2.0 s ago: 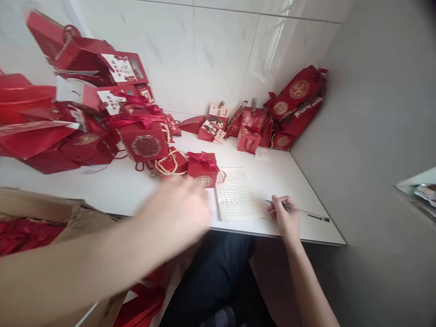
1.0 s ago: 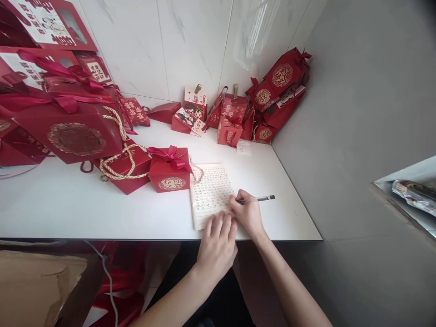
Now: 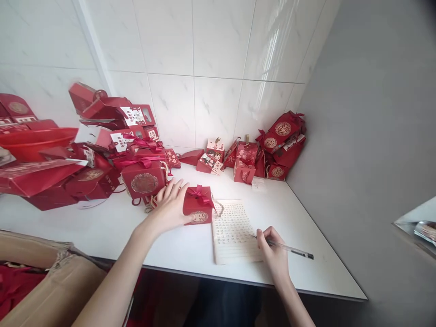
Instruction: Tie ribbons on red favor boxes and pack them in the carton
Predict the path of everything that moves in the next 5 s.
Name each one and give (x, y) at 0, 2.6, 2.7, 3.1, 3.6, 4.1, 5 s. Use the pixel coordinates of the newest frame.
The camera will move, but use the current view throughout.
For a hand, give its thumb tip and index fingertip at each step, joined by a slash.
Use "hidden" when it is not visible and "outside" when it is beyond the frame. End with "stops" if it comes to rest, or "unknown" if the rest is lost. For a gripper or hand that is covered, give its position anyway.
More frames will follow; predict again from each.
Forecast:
black pen: (290, 249) hidden hidden (292, 247) (285, 236) (283, 234) (279, 197)
left hand: (193, 210)/(191, 183) outside outside (235, 205)/(236, 205) (252, 232)/(249, 223) (252, 234)/(250, 223) (244, 210)/(243, 214)

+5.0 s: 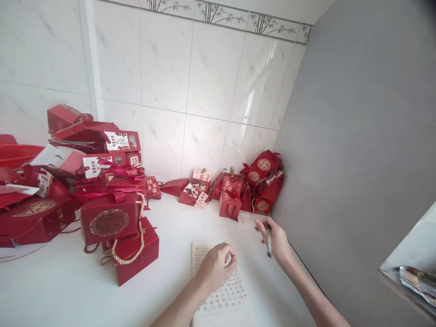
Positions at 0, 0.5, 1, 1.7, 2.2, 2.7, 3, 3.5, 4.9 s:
black pen: (269, 240) (226, 202) (245, 227) (266, 255) (261, 250) (248, 258) (245, 256) (258, 252) (221, 239)
red box with bow and double-happiness label: (230, 206) (225, 207) (232, 213) (232, 247) (229, 238) (228, 239) (227, 239) (190, 254) (190, 254)
red box with round gold medallion and gold cord: (110, 218) (110, 218) (110, 218) (110, 218) (110, 218) (110, 218) (193, 185) (206, 192) (201, 210)
red box with gold cord handle: (136, 252) (136, 252) (136, 252) (136, 252) (136, 252) (136, 252) (191, 212) (204, 213) hidden
red hexagonal box with bow and gold emblem: hidden hidden (63, 181) (63, 181) (63, 181) (148, 199) (164, 189) (181, 190) (181, 189)
red hexagonal box with bow and gold emblem: hidden hidden hidden (98, 257) (98, 257) (150, 231) (166, 216) (179, 215) (180, 214)
left hand: (232, 259)/(231, 264) (225, 251)/(225, 257) (215, 231)/(210, 222) (217, 229)/(216, 226) (215, 230)/(215, 229) (157, 244)/(128, 229) (167, 220)/(154, 205) (173, 226)/(167, 214) (165, 221)/(170, 219)
right hand: (255, 220)/(259, 228) (221, 202)/(233, 197) (237, 221)/(249, 214) (252, 236)/(258, 238) (249, 240)/(255, 237) (238, 248)/(243, 238) (236, 250)/(242, 238) (250, 236)/(250, 234) (205, 210)/(220, 194)

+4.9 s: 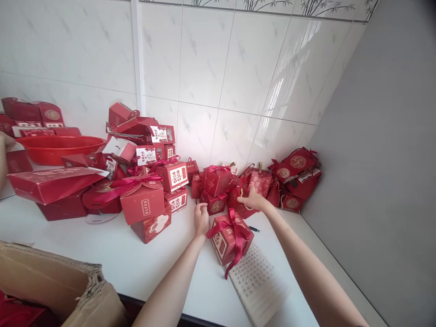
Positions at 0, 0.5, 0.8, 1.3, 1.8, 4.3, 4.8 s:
red box with round gold medallion and gold cord: (239, 200) (317, 224) (310, 214) (306, 209) stops
red hexagonal box with bow and gold emblem: (217, 181) (217, 181) (217, 181) (217, 181) (265, 191) (318, 230) (318, 230)
red hexagonal box with bow and gold emblem: (215, 203) (215, 203) (215, 203) (215, 203) (215, 203) hidden (338, 257)
right hand: (238, 200)/(251, 187) (303, 232)/(323, 225) (304, 229)/(313, 220) (232, 188)/(240, 173) (262, 203)/(282, 187) unknown

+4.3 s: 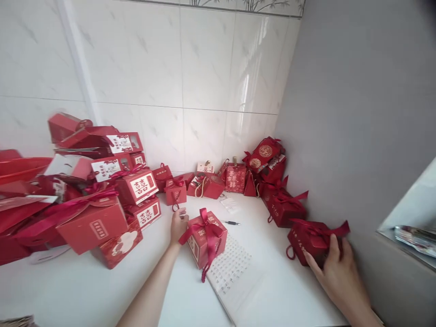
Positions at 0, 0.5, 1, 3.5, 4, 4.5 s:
red box with gold cord handle: (208, 187) (208, 187) (201, 189) (251, 192) stops
red box with ribbon and small gold plaque: (93, 225) (93, 225) (93, 225) (98, 228) (94, 230) (222, 194)

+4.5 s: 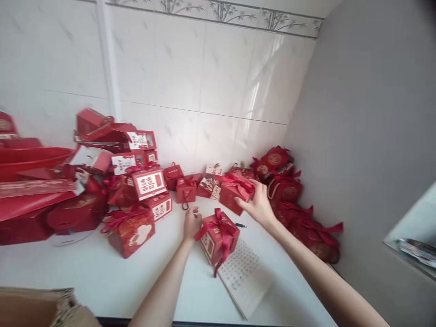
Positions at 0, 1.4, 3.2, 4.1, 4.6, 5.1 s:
red box with bow and double-happiness label: (219, 237) (219, 237) (219, 237) (213, 250) (220, 235) (220, 235)
red box with ribbon and small gold plaque: (236, 194) hidden hidden (292, 198) stops
red box with bow and double-happiness label: (147, 183) (167, 178) (323, 221) stops
red box with bow and cream figure print: (133, 233) (133, 233) (249, 205) (345, 276) stops
red box with bow and double-happiness label: (159, 206) (159, 206) (159, 206) (159, 206) (151, 213) (262, 203)
right hand: (236, 197)/(249, 180) (167, 189)/(177, 166) (237, 229)/(260, 197) (192, 233)/(192, 215) (148, 216)/(158, 192) (256, 197)/(262, 192)

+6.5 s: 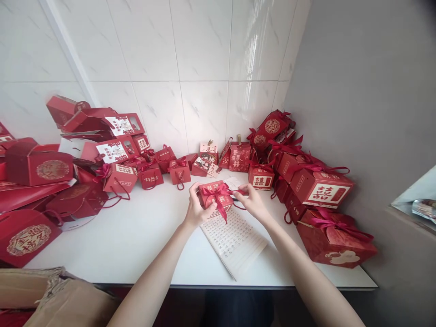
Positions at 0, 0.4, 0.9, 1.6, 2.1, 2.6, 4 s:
red box with bow and double-happiness label: (215, 199) (216, 197) (216, 198) (219, 204) (217, 201) (217, 200) (235, 197)
left hand: (215, 203)/(200, 183) (215, 205)/(202, 183) (215, 206)/(204, 183) (218, 203)/(208, 190) (217, 202)/(209, 189) (218, 200)/(208, 189) (230, 233)/(222, 209)
right hand: (235, 190)/(240, 191) (222, 215)/(228, 221) (219, 217)/(219, 228) (214, 241)/(220, 248) (232, 204)/(239, 210) (232, 212)/(239, 216) (234, 214)/(258, 178)

